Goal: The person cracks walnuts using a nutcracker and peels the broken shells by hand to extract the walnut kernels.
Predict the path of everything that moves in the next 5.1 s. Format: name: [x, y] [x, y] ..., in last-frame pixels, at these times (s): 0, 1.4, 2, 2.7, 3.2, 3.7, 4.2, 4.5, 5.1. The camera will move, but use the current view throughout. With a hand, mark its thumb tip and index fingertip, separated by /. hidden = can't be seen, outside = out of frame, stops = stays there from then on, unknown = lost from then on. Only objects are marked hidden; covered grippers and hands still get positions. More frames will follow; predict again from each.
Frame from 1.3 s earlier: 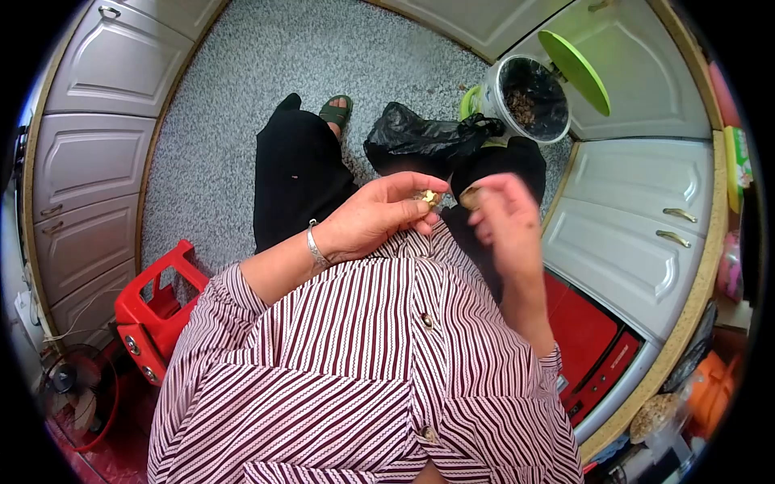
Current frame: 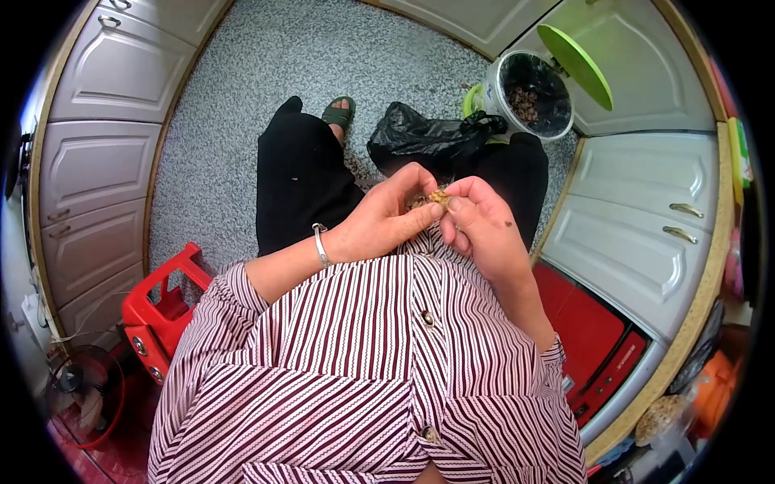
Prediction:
walnut kernel piece: [437, 197] [438, 196] [432, 199] [434, 199] [421, 186] [439, 193] [524, 272] [635, 363] hidden
left hand: [441, 210]/[434, 196] [434, 200]/[432, 194] [428, 205]/[430, 194] [428, 192]/[434, 187] [417, 180]/[441, 172] [423, 182]/[445, 173] [599, 109]/[574, 86] [526, 148]/[533, 123] [447, 145]/[464, 133]
right hand: [453, 200]/[444, 200] [445, 205]/[440, 205] [432, 213]/[439, 204] [461, 209]/[457, 204] [571, 124]/[570, 110] [449, 202]/[448, 185] [529, 271]/[522, 267] [647, 356]/[643, 355] [681, 426]/[689, 418]

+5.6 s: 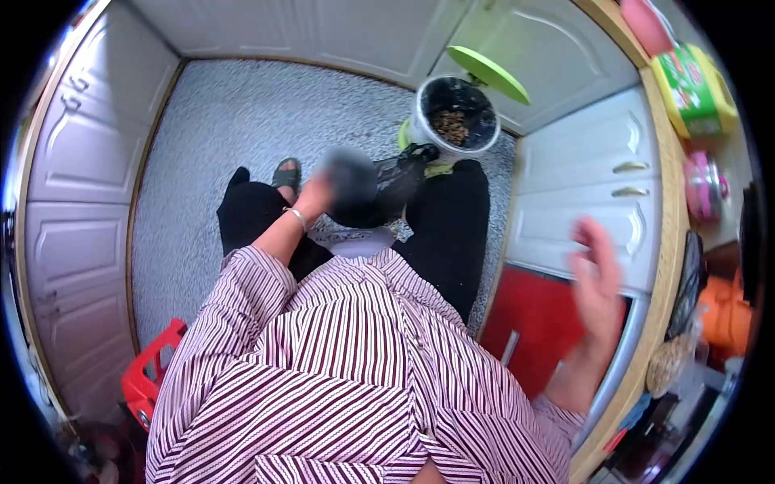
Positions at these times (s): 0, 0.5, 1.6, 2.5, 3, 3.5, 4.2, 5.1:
black plastic bag with handles: [378, 191] [375, 183] [337, 161] [374, 247] [363, 250] [342, 235] [308, 237] [312, 238]
left hand: [337, 190]/[334, 174] [339, 191]/[339, 176] [343, 179]/[350, 172] [374, 222]/[376, 212] [358, 224]/[358, 216] [322, 233]/[321, 227] [327, 233]/[326, 228] [327, 222]/[325, 219]
right hand: [575, 256]/[584, 222] [427, 158]/[429, 146] [366, 161]/[359, 145] [281, 358]/[251, 340] [264, 391]/[239, 390] [283, 426]/[261, 429] outside outside

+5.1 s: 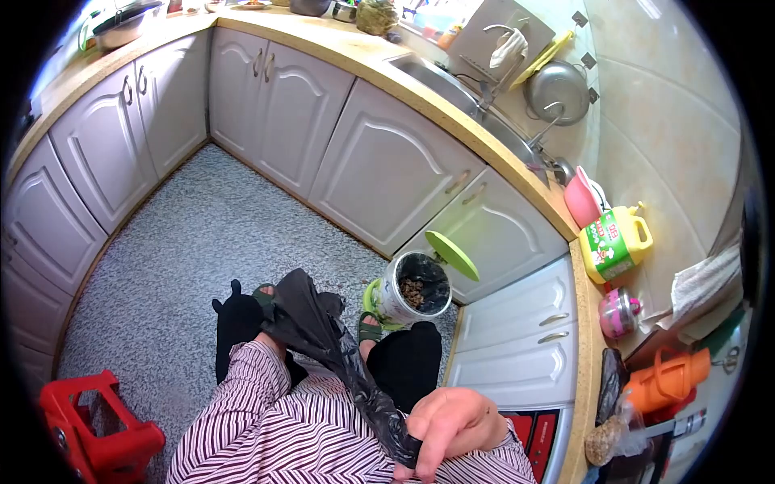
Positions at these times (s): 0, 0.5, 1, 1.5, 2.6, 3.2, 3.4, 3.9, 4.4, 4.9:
black plastic bag with handles: [329, 345] [347, 362] [360, 371] [367, 361] [384, 336] [383, 329] [369, 317] [340, 346] stops
handful of walnuts: hidden hidden hidden hidden hidden hidden [316, 349] [319, 346] [331, 359] [318, 357]
single walnut: hidden hidden hidden hidden hidden hidden [339, 347] [343, 345] [354, 354] [396, 344]
left hand: [308, 344]/[302, 342] [308, 343]/[301, 342] [298, 349]/[290, 349] [300, 335]/[293, 339] [306, 319]/[328, 331] [311, 325]/[336, 336] [318, 324]/[344, 333] [322, 326]/[349, 327] [336, 341]/[359, 343] [326, 341]/[343, 344]
right hand: [441, 467]/[431, 472] [460, 441]/[463, 441] [497, 385]/[497, 385] [506, 354]/[506, 349] [458, 296]/[460, 250] [443, 297]/[446, 251] [417, 297]/[418, 256] [357, 349]/[351, 326] [361, 352]/[355, 341] [398, 332]/[392, 333]

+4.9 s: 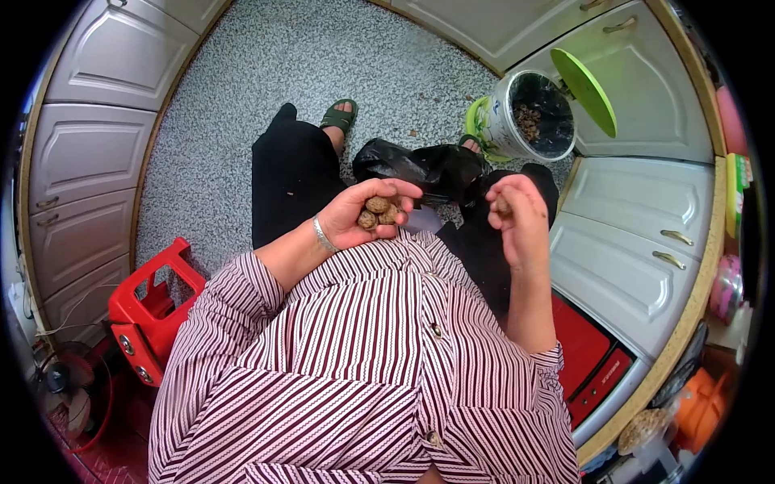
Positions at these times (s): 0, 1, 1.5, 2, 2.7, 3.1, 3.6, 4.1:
handful of walnuts: [378, 213] [575, 124] [581, 114] [551, 224] [536, 260] [541, 263] [490, 246] [446, 236]
single walnut: [500, 207] [562, 266] [574, 269] [569, 264] [561, 256] [559, 264] [536, 231] [481, 230]
red-handled metal nutcracker: hidden [594, 479] [594, 479] [594, 479] [585, 474] outside [525, 268] [485, 242]
left hand: [392, 189]/[420, 195] [599, 108]/[592, 105] [598, 103]/[596, 110] [583, 203]/[568, 226] [570, 239]/[566, 257] [570, 259]/[573, 250] [534, 232]/[546, 210] [483, 236]/[493, 210]
right hand: [507, 189]/[498, 188] [572, 253]/[564, 252] [586, 256]/[577, 256] [594, 259]/[627, 240] [580, 473]/[585, 472] outside [514, 287]/[513, 255] [484, 273]/[479, 235]

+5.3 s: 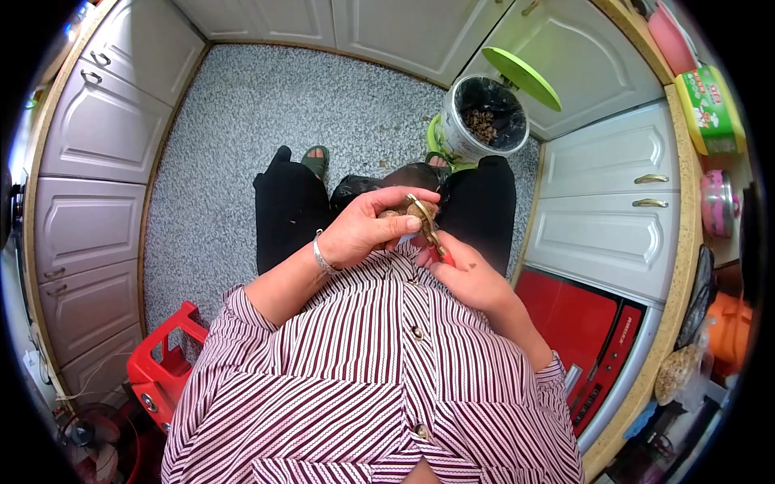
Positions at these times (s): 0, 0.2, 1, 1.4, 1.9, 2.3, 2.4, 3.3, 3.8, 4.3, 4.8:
handful of walnuts: [389, 225] [388, 229] [380, 255] [370, 250] [389, 237] [386, 239] [387, 238] [398, 230] [388, 250] [389, 254] [401, 242]
single walnut: [420, 213] [420, 217] [411, 221] [403, 221] [410, 226] [415, 231] [418, 231] [425, 230] [428, 235] [443, 235] [439, 241]
red-handled metal nutcracker: [432, 235] [430, 237] [426, 241] [428, 235] [452, 211] [457, 211] [460, 212] [453, 219] [464, 221] [465, 213] [488, 228]
left hand: [421, 221]/[434, 197] [416, 226]/[431, 203] [411, 229]/[432, 207] [397, 226]/[424, 199] [412, 241]/[425, 206] [408, 244]/[421, 219] [408, 242]/[422, 218] [418, 236]/[425, 220] [405, 225]/[425, 223] [409, 223]/[430, 221] [431, 259]/[431, 224]
right hand: [431, 264]/[419, 248] [416, 258]/[412, 251] [414, 260]/[410, 245] [425, 256]/[417, 223] [428, 233]/[429, 222] [428, 238]/[433, 225] [432, 237]/[437, 225] [426, 246]/[432, 225] [439, 244]/[437, 228] [458, 240]/[442, 228] [442, 254]/[441, 221]

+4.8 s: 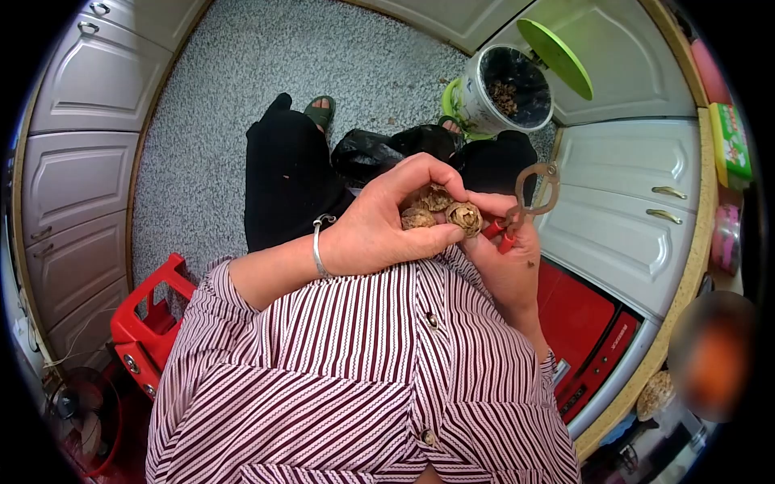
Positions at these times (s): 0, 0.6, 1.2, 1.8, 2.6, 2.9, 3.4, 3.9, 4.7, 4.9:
handful of walnuts: [420, 214] [413, 219] [409, 204] [409, 206] [471, 201] [484, 185] hidden hidden hidden hidden
single walnut: [464, 218] [458, 217] [463, 212] [457, 212] [487, 218] [510, 207] [403, 236] [344, 214] hidden hidden
red-handled metal nutcracker: [521, 212] [514, 214] [512, 191] [496, 190] hidden hidden hidden hidden hidden hidden
left hand: [454, 238]/[459, 197] [436, 228]/[452, 192] [439, 210]/[453, 193] [438, 206]/[454, 187] [477, 210]/[489, 204] [498, 196]/[511, 186] [409, 211]/[420, 203] [329, 213]/[350, 196] [368, 210]/[376, 211] [368, 231]/[378, 216]
right hand: [462, 233]/[466, 195] [454, 239]/[466, 195] [470, 220]/[466, 194] [469, 216]/[459, 197] [700, 292]/[704, 295] [701, 294]/[707, 292] [413, 237]/[403, 224] [345, 196]/[328, 180] [367, 216]/[358, 194] [375, 233]/[368, 210]

